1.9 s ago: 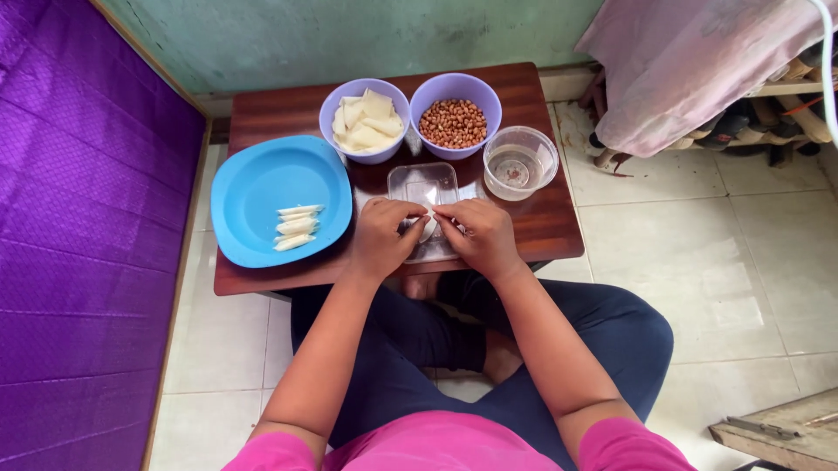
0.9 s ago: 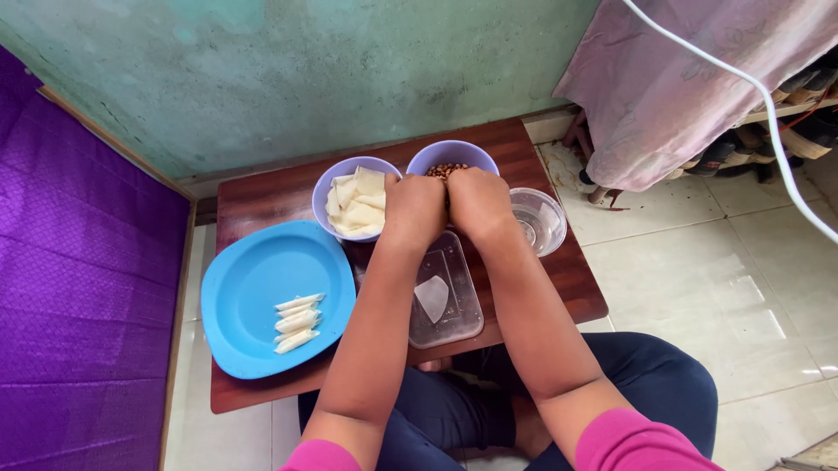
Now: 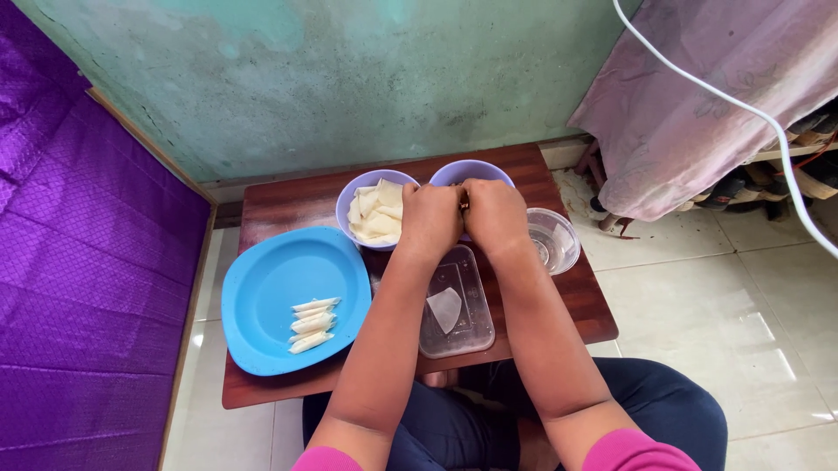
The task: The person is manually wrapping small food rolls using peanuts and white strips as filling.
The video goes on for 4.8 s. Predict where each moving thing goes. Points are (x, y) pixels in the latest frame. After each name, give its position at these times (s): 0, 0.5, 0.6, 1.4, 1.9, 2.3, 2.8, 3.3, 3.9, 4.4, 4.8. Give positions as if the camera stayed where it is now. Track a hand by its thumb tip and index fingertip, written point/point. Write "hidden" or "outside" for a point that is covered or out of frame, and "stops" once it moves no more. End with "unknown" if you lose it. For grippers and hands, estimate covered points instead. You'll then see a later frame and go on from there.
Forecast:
thin white pastry wrapper: (445, 309) (445, 309) (445, 309) (446, 315) (447, 304) (447, 297) (447, 299) (452, 318) (451, 328) stops
left hand: (456, 208)/(463, 207) (497, 225)/(502, 213) (498, 249)/(503, 237) (461, 320)/(463, 315) (456, 320)/(460, 313) (453, 317)/(456, 308) (453, 316)/(455, 305) (458, 319)/(465, 314) (473, 312)/(468, 313) (468, 312)/(471, 314) (468, 313)/(472, 321)
right hand: (474, 200)/(465, 203) (499, 225)/(491, 216) (504, 250)/(498, 247) (466, 321)/(469, 320) (473, 327)/(478, 329) (477, 329)/(475, 329) (471, 327)/(473, 322) (469, 325)/(468, 318) (475, 315)/(475, 311) (479, 316)/(477, 312) (478, 320)/(477, 319)

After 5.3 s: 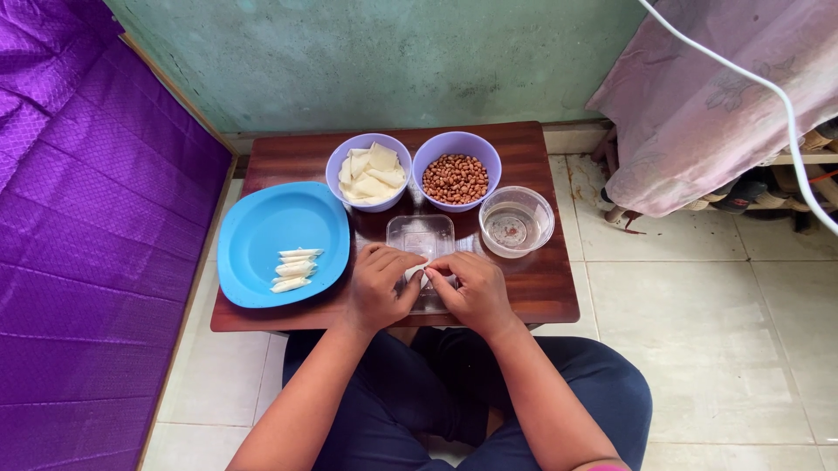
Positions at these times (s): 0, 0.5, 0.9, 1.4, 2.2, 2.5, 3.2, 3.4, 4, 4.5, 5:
left hand: (424, 268)/(428, 263) (432, 284)/(429, 277) (433, 277)/(430, 277) (430, 269)/(431, 272) (426, 270)/(428, 271) (433, 278)/(429, 275) stops

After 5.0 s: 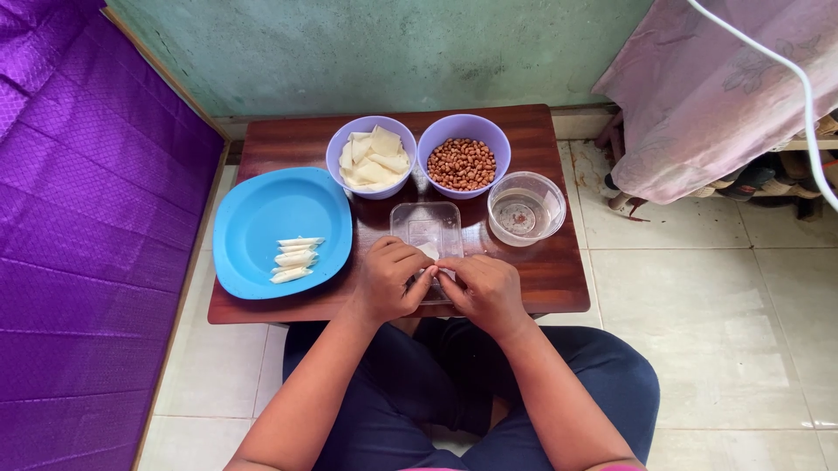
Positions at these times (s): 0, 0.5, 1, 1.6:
thin white pastry wrapper: (431, 254) (430, 276) (432, 284) (432, 287)
left hand: (434, 266)/(433, 268) (433, 267)/(432, 267) (434, 277)/(427, 277) (432, 283)/(423, 284)
right hand: (438, 270)/(437, 263) (437, 270)/(437, 262) (435, 281)/(439, 273) (437, 287)/(439, 279)

